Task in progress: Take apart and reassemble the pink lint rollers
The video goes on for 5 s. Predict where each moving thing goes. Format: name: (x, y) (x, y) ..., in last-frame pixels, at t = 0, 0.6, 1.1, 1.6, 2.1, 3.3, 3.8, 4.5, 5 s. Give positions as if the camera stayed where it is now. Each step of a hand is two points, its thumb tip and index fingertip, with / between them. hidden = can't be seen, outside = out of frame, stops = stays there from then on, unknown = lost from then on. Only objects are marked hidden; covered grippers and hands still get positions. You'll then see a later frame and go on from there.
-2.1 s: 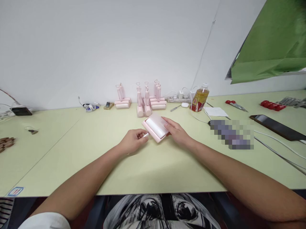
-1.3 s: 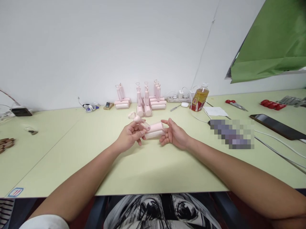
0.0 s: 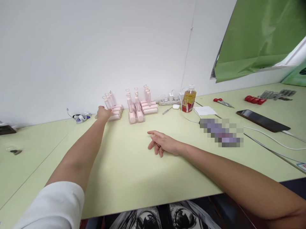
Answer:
pink lint roller frame: (132, 117) (133, 118) (146, 134) (136, 134) (134, 131) (140, 152) (142, 154) (141, 151) (127, 140)
clear pink handle tube: (130, 104) (129, 104) (133, 124) (121, 129) (118, 132) (136, 168) (143, 170) (140, 166) (133, 150)
pink handle cap with heart loop: (128, 93) (127, 97) (121, 118) (105, 127) (101, 134) (133, 188) (142, 193) (138, 185) (136, 161)
translucent roller cover: hidden hidden (152, 134) (158, 127) (156, 129) stops
white adhesive roll: hidden hidden (151, 132) (142, 131) (142, 127) (145, 140) (145, 142) (145, 137) (149, 133)
left hand: (112, 110)/(106, 107) (131, 111)/(129, 110) (138, 127)/(135, 127) (130, 130)/(128, 128) (129, 131)/(126, 127) (135, 138)/(132, 134) (137, 145)/(133, 141) (138, 137)/(132, 137) (126, 130)/(122, 133)
right hand: (150, 135)/(147, 133) (149, 137)/(146, 134) (153, 129)/(147, 137) (157, 125)/(154, 122) (157, 128)/(156, 121) (149, 143)/(145, 142) (146, 145)/(148, 147) (145, 140)/(146, 141) (151, 137)/(150, 130)

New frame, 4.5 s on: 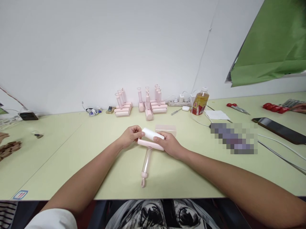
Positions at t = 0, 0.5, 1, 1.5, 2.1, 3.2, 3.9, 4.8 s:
pink lint roller frame: (151, 145) (137, 134) (137, 128) stops
clear pink handle tube: (147, 160) (140, 145) hidden hidden hidden hidden (134, 139) (134, 139)
pink handle cap with heart loop: (144, 178) (142, 156) (138, 148) stops
white adhesive roll: (153, 135) (157, 131) (156, 134) (156, 138) (154, 138) (156, 142) (158, 144) (140, 129)
pink round end cap: hidden (146, 129) (145, 134) (145, 138) (142, 135) (145, 139) hidden (145, 139)
pink round end cap: hidden (168, 134) (168, 136) (169, 138) (167, 139) (167, 139) hidden (168, 143)
left hand: (146, 133)/(140, 134) (134, 127)/(130, 129) (144, 139)/(147, 130) (145, 142)/(148, 137) (142, 138)/(145, 132) (143, 141)/(146, 138) (151, 154)/(158, 143) (134, 124)/(134, 126)
right hand: (153, 137)/(154, 139) (158, 135)/(158, 128) (158, 139)/(155, 131) (159, 143)/(155, 135) (166, 138)/(155, 132) (168, 139)/(164, 135) (169, 142)/(163, 139) (168, 132)/(164, 129)

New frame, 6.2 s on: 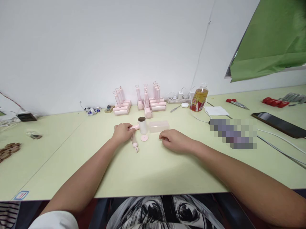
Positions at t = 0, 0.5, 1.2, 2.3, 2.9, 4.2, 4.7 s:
pink lint roller frame: (133, 128) (117, 134) (146, 146) (144, 145) (142, 143) (165, 134) (156, 134)
clear pink handle tube: (134, 139) (124, 145) (159, 141) (160, 142) (161, 142) (150, 160) (152, 153)
pink handle cap with heart loop: (136, 147) (130, 156) hidden hidden hidden hidden hidden
pink round end cap: (164, 138) (156, 136) hidden hidden hidden hidden hidden
left hand: (135, 128)/(133, 131) (122, 133)/(115, 136) (147, 143)/(146, 137) (150, 144)/(154, 137) (146, 141)/(150, 134) (157, 135)/(155, 138) (152, 139)/(161, 135)
right hand: (165, 141)/(162, 143) (159, 138)/(157, 140) (157, 147)/(153, 143) (157, 149)/(157, 147) (159, 148)/(158, 145) (157, 164)/(157, 161) (157, 156)/(158, 154)

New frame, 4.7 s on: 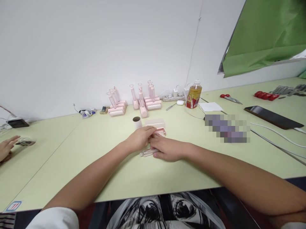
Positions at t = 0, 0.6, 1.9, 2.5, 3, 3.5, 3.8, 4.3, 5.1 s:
clear pink handle tube: (148, 153) (146, 136) (138, 136) (147, 125) (174, 119) (170, 122) stops
left hand: (148, 138)/(158, 134) (141, 139)/(143, 132) (143, 139)/(142, 136) (145, 136)/(134, 138) (153, 151)/(151, 147) (155, 156)/(155, 149) (154, 152)/(156, 146) (129, 112)/(130, 112) (145, 99)/(143, 100)
right hand: (155, 156)/(155, 153) (153, 138)/(151, 137) (169, 113)/(181, 120) (167, 123)/(167, 119) (170, 113)/(178, 118) (167, 121)/(172, 123) (166, 122)/(170, 123) (169, 114)/(172, 112) (170, 115)/(170, 117)

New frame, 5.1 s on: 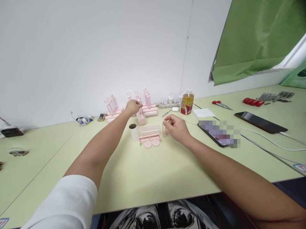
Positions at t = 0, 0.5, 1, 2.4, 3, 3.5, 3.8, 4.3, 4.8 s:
pink lint roller with clear handle: (141, 116) (148, 116) (137, 145) (94, 130) (104, 134) (146, 151) (137, 139) (141, 161) (140, 161)
translucent roller cover: hidden (158, 117) (148, 141) (120, 147) (116, 144) (112, 140) stops
white adhesive roll: hidden (157, 117) (145, 141) (102, 138) (108, 145) (138, 158) (129, 134) (138, 149) (138, 150)
left hand: (142, 106)/(139, 107) (137, 112)/(136, 109) (139, 148)/(139, 140) (88, 123)/(91, 129) (100, 125)/(98, 133) (147, 150)/(139, 138) (131, 136)/(134, 133) (142, 158)/(146, 150) (141, 158)/(145, 150)
right hand: (165, 122)/(165, 124) (159, 122)/(154, 128) (149, 148)/(143, 147) (127, 149)/(128, 145) (117, 137)/(114, 135) (146, 140)/(146, 142) (148, 152)/(142, 142) (144, 150)/(149, 143) (145, 153)/(152, 146)

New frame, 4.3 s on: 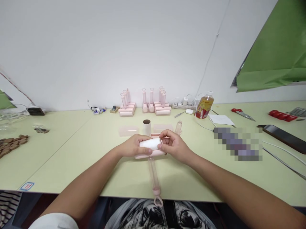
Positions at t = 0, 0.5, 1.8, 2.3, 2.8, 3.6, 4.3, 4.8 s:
pink lint roller with clear handle: (152, 156) (151, 156) (160, 140) (157, 136) (158, 135) (159, 134) (158, 134) (160, 137)
white adhesive roll: (150, 144) (150, 145) (151, 132) (149, 131) (125, 115) (112, 123) (135, 140) (137, 148)
left hand: (154, 153)/(157, 147) (153, 153)/(156, 147) (154, 138)/(147, 131) (144, 130)/(145, 128) (118, 113)/(124, 118) (116, 119)/(107, 117) (141, 136)/(138, 132) (165, 140)/(165, 142)
right hand: (157, 146)/(161, 140) (157, 149)/(164, 143) (164, 133)/(166, 118) (160, 141)/(159, 140) (160, 139)/(159, 137) (161, 138)/(159, 138) (162, 140)/(158, 136) (163, 144)/(164, 137)

